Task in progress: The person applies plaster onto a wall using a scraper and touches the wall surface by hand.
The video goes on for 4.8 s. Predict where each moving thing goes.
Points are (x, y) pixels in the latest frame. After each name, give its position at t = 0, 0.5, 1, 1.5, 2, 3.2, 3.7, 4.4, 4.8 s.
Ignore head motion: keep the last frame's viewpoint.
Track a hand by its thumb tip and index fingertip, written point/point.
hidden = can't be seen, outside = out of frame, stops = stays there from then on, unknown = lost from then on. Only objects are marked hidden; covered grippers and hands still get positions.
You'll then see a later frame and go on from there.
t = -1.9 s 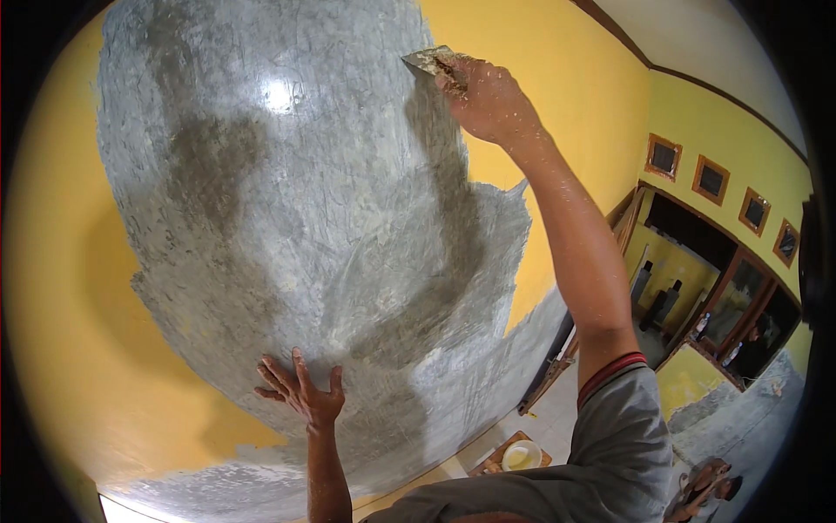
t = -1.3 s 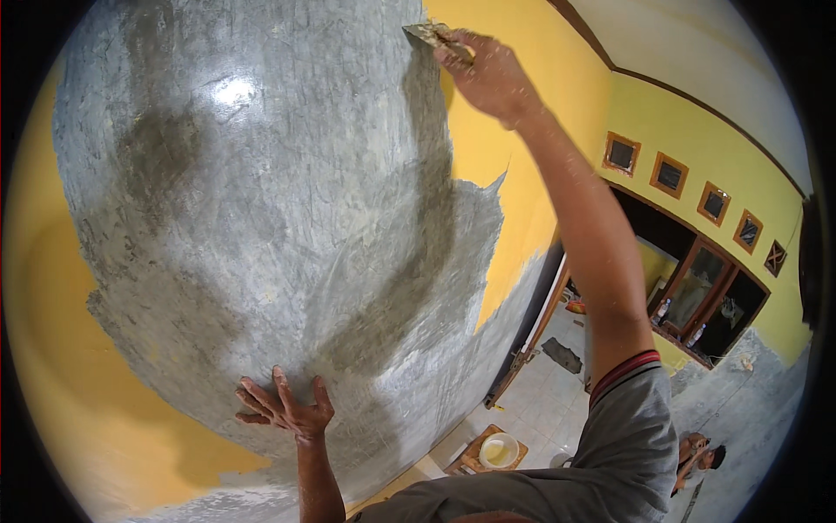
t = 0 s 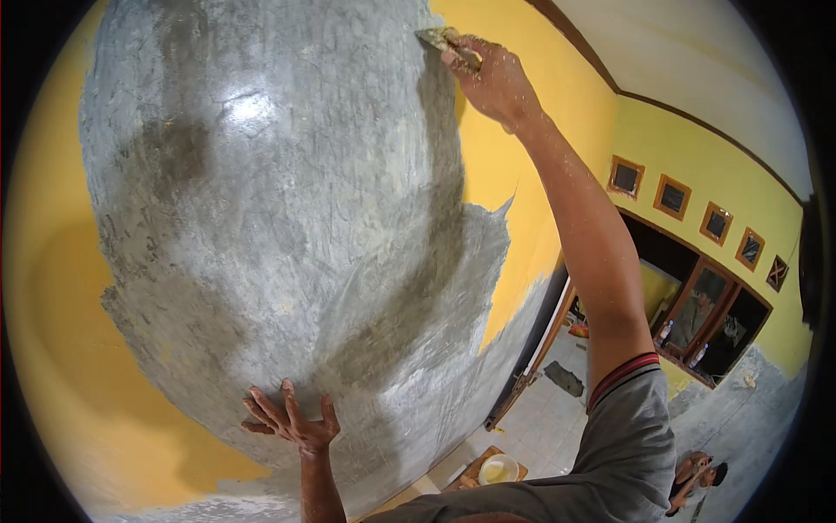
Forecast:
metal scraper with wooden handle: (448, 44) (459, 14) (461, 19) (463, 24) hidden (474, 12) (469, 5) (463, 4) outside
right hand: (438, 45)/(458, 30) (455, 21)/(471, 11) (454, 7)/outside (449, 25)/(468, 12) outside (455, 9)/(462, 17) (450, 7)/(465, 14) outside/(463, 4) outside/(467, 5)

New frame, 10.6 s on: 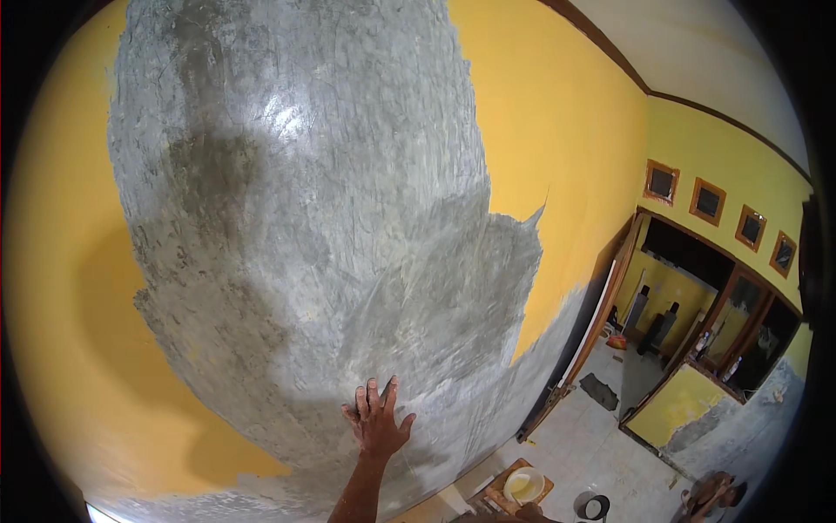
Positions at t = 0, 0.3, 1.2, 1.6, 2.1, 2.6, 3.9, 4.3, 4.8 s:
metal scraper with wooden handle: hidden hidden (462, 45) outside hidden hidden outside (472, 138) (466, 122)
left hand: (413, 420)/(392, 385) (417, 430)/(391, 397) (421, 52)/(446, 37) (413, 4)/outside outside outside outside (439, 129)/(444, 125) (437, 104)/(432, 101)

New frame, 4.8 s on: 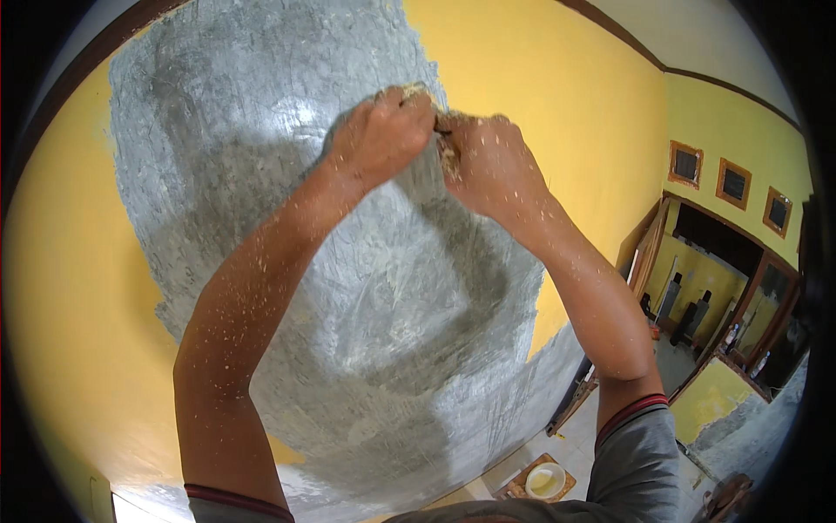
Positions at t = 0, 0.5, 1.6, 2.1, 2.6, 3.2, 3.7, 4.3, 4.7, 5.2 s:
metal scraper with wooden handle: (439, 122) (463, 201) (505, 237) (503, 250) (506, 231) (509, 252) (518, 227) (520, 214) (517, 209) (513, 230)
left hand: (409, 107)/(404, 104) (430, 202)/(434, 194) (334, 430)/(273, 414) (344, 424)/(265, 415) (346, 423)/(266, 416) unknown
right hand: (447, 135)/(435, 119) (464, 226)/(459, 206) (509, 264)/(509, 251) (510, 265)/(509, 251) (512, 257)/(514, 243) (508, 279)/(504, 246) (518, 241)/(513, 215) (521, 228)/(515, 205) (520, 232)/(513, 206) (513, 238)/(511, 218)

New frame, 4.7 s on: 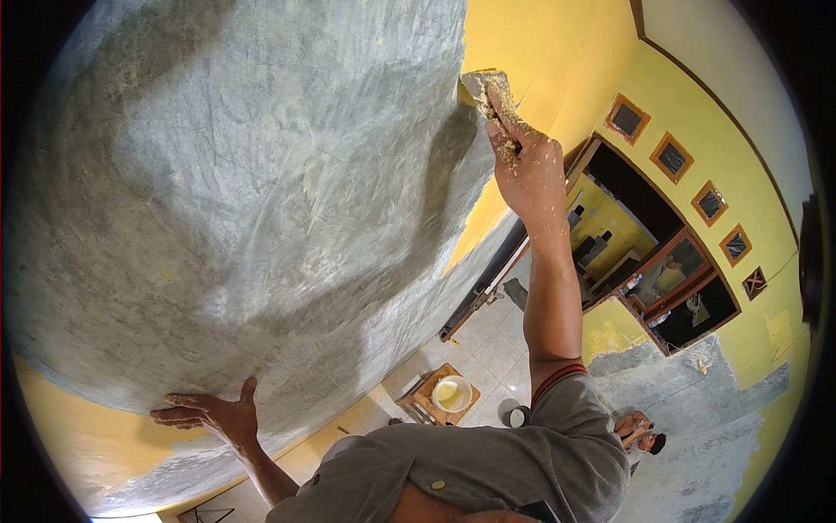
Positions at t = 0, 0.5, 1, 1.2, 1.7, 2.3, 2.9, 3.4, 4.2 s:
metal scraper with wooden handle: (494, 106) (482, 130) (496, 73) (505, 60) (499, 69) (505, 49) (512, 20) outside outside
right hand: (491, 135)/(489, 101) (481, 141)/(481, 114) (495, 99)/(498, 75) (509, 90)/(508, 76) (504, 80)/(501, 49) (503, 58)/(501, 37) (530, 49)/(521, 22) (524, 19)/(526, 8) (521, 1)/outside

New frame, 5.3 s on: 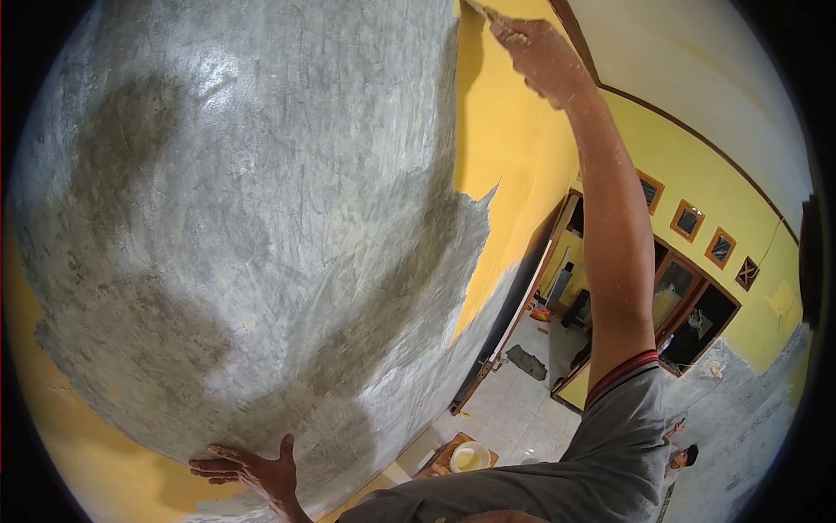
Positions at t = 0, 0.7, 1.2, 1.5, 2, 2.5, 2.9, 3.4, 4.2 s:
metal scraper with wooden handle: (494, 20) (489, 34) (500, 4) outside (485, 4) outside outside (484, 5) outside
right hand: (487, 36)/(493, 40) (485, 43)/(493, 47) (498, 16)/(497, 22) (492, 11)/(497, 11) outside/(497, 13) outside outside/(494, 0) (478, 2)/(493, 18) outside

